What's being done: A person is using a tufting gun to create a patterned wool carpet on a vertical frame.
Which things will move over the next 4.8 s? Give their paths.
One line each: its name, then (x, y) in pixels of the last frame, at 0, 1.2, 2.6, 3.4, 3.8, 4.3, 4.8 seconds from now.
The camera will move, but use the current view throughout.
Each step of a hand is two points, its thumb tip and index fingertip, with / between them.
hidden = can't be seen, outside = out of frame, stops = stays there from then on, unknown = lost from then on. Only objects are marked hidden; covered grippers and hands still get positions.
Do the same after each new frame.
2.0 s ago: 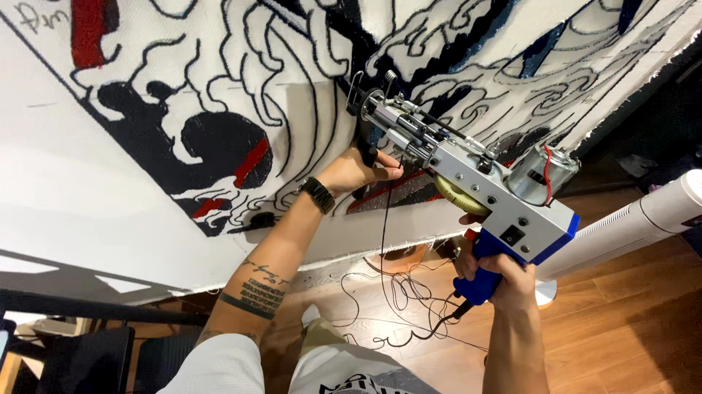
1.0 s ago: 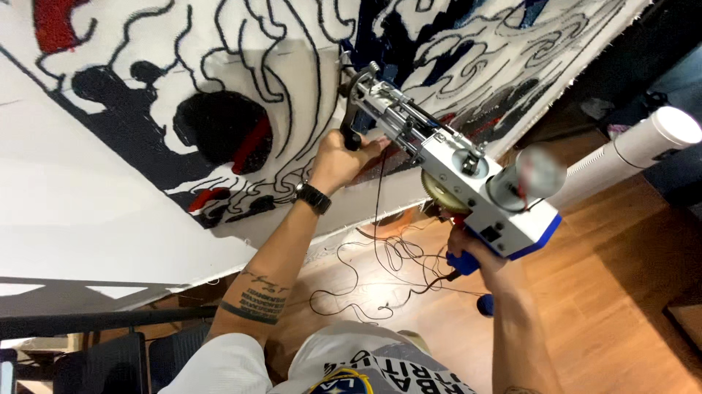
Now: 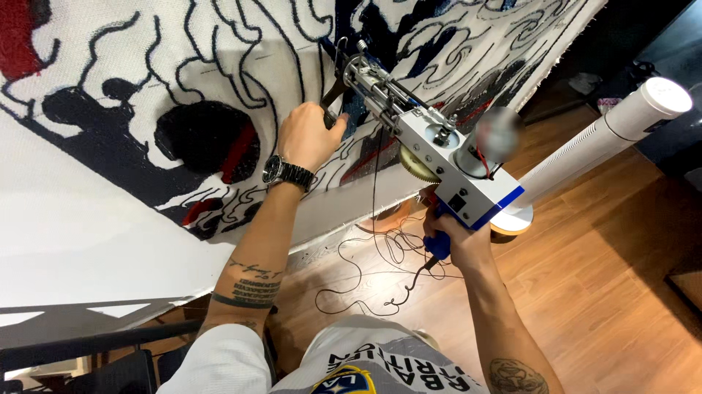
silver and blue tufting gun: (435, 153) (409, 116) (409, 95) (423, 81) (431, 81) (494, 104) (503, 113)
dark yarn strand: (375, 197) (375, 197) (375, 197) (375, 197) (375, 197) (398, 162) (389, 171)
left hand: (335, 119)/(321, 139) (308, 90)/(299, 100) (301, 68)/(292, 76) (301, 44)/(289, 58) (326, 59)/(311, 68) (405, 98)/(410, 95) (409, 109)/(417, 108)
right hand: (427, 217)/(424, 211) (400, 184)/(401, 177) (400, 164)/(403, 172) (421, 156)/(417, 132) (421, 147)/(426, 162) (489, 181)/(483, 158) (510, 193)/(496, 176)

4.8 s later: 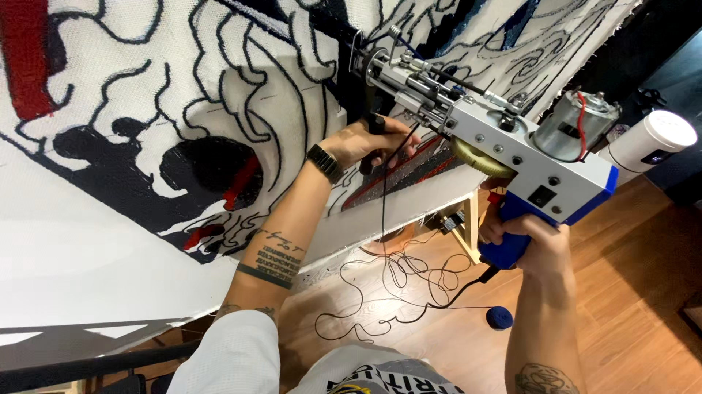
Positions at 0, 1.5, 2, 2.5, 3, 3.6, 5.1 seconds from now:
silver and blue tufting gun: (499, 148) (481, 169) (462, 168) (449, 160) (418, 156) (406, 151) (416, 130)
dark yarn strand: (385, 202) (365, 226) (368, 224) (368, 218) (357, 208) stops
left hand: (407, 140)/(415, 139) (393, 162)/(391, 155) (368, 160)/(360, 173) (363, 153)/(351, 167) (329, 130)/(314, 149) (312, 125)/(302, 120) (317, 95)/(303, 93)
right hand: (506, 229)/(492, 211) (492, 251)/(477, 229) (463, 239)/(457, 215) (448, 234)/(445, 214) (415, 225)/(415, 209) (398, 214)/(396, 199) (413, 196)/(418, 199)

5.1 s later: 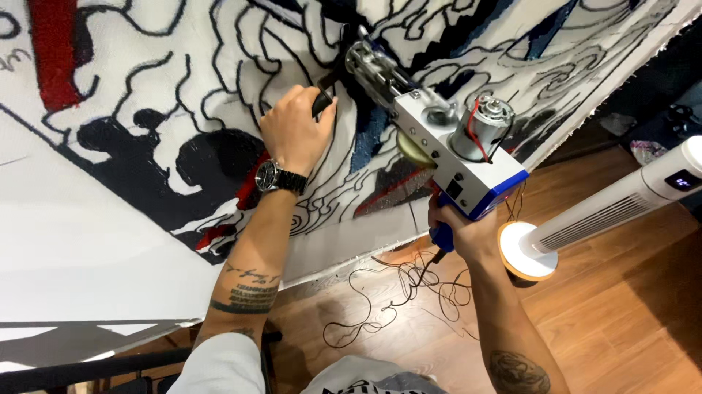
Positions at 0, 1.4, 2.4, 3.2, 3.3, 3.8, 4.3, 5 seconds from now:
silver and blue tufting gun: (434, 142) (522, 172) (548, 210) (532, 206) (528, 203) (483, 200) (473, 186) (438, 176)
dark yarn strand: (414, 219) (415, 226) (428, 239) (428, 239) (428, 239) (392, 244) (396, 239) (389, 248)
left hand: (334, 103)/(320, 100) (424, 158)/(430, 153) (427, 200)/(428, 167) (373, 132)/(354, 78) (371, 134)/(356, 86) (408, 168)/(405, 160) (401, 173)/(393, 168) (378, 155)/(366, 159)
right hand: (429, 211)/(433, 214) (526, 265)/(506, 226) (554, 303)/(529, 264) (543, 297)/(526, 264) (538, 293)/(528, 259) (485, 282)/(472, 249) (478, 266)/(467, 228) (443, 245)/(447, 247)

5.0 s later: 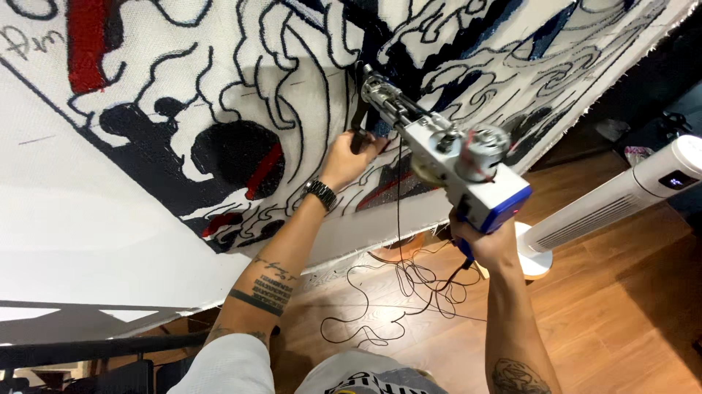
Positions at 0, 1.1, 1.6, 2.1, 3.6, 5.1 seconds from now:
silver and blue tufting gun: (444, 161) (435, 148) (436, 135) (444, 125) (530, 153) (466, 159)
dark yarn strand: (399, 208) (399, 208) (399, 208) (399, 208) (426, 201) (398, 209)
left hand: (386, 141)/(375, 146) (349, 120)/(337, 113) (352, 114)/(338, 107) (356, 104)/(341, 96) (441, 134)/(438, 136) (406, 158)/(400, 141)
right hand: (448, 226)/(452, 227) (429, 211)/(430, 210) (433, 199)/(435, 208) (442, 194)/(446, 199) (530, 243)/(514, 211) (463, 225)/(460, 210)

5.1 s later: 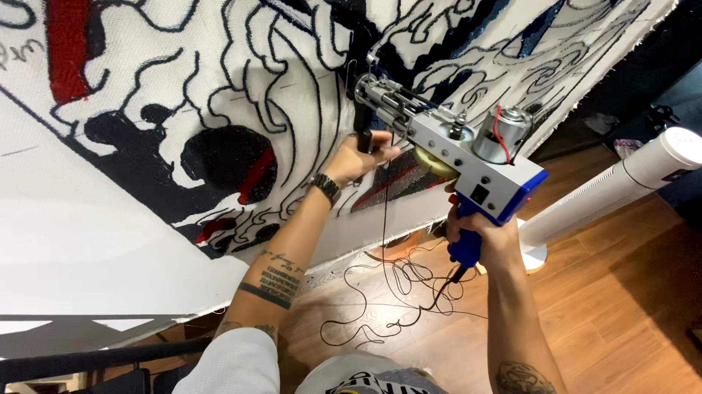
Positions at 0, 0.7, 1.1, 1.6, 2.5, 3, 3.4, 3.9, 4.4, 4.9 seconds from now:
silver and blue tufting gun: (455, 155) (428, 146) (425, 141) (432, 132) (444, 114) (463, 115) (508, 141) (519, 163) (501, 169) (487, 167)
dark yarn strand: (386, 208) (386, 187) (386, 187) (386, 187) (386, 187) (386, 187) (442, 189) (440, 215) (419, 220) (412, 217)
left hand: (396, 156)/(390, 140) (347, 124)/(331, 119) (342, 121)/(330, 117) (348, 115)/(335, 109) (348, 96)/(336, 91) (376, 102)/(364, 91) (424, 134)/(431, 126) (427, 158)/(427, 159) (415, 171)/(419, 167) (413, 168)/(413, 155)
right hand: (454, 222)/(450, 206) (421, 207)/(426, 217) (423, 206)/(428, 210) (428, 201)/(431, 207) (438, 186)/(442, 186) (457, 190)/(457, 190) (518, 227)/(502, 191) (530, 244)/(501, 204) (510, 248)/(490, 205) (493, 239)/(476, 211)

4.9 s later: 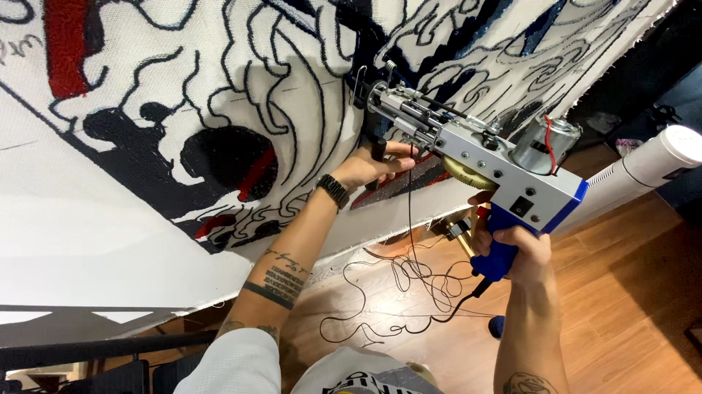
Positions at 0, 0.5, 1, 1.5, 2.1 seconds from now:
silver and blue tufting gun: (487, 164) (480, 160) (434, 151) (434, 143) (438, 135)
left hand: (413, 165)/(413, 151) (408, 162)/(409, 148) (368, 135)/(364, 137) (350, 122)/(343, 142) (355, 118)/(343, 132)
right hand: (491, 237)/(474, 208) (483, 231)/(470, 201) (441, 204)/(450, 197) (433, 205)/(440, 212) (442, 199)/(446, 202)

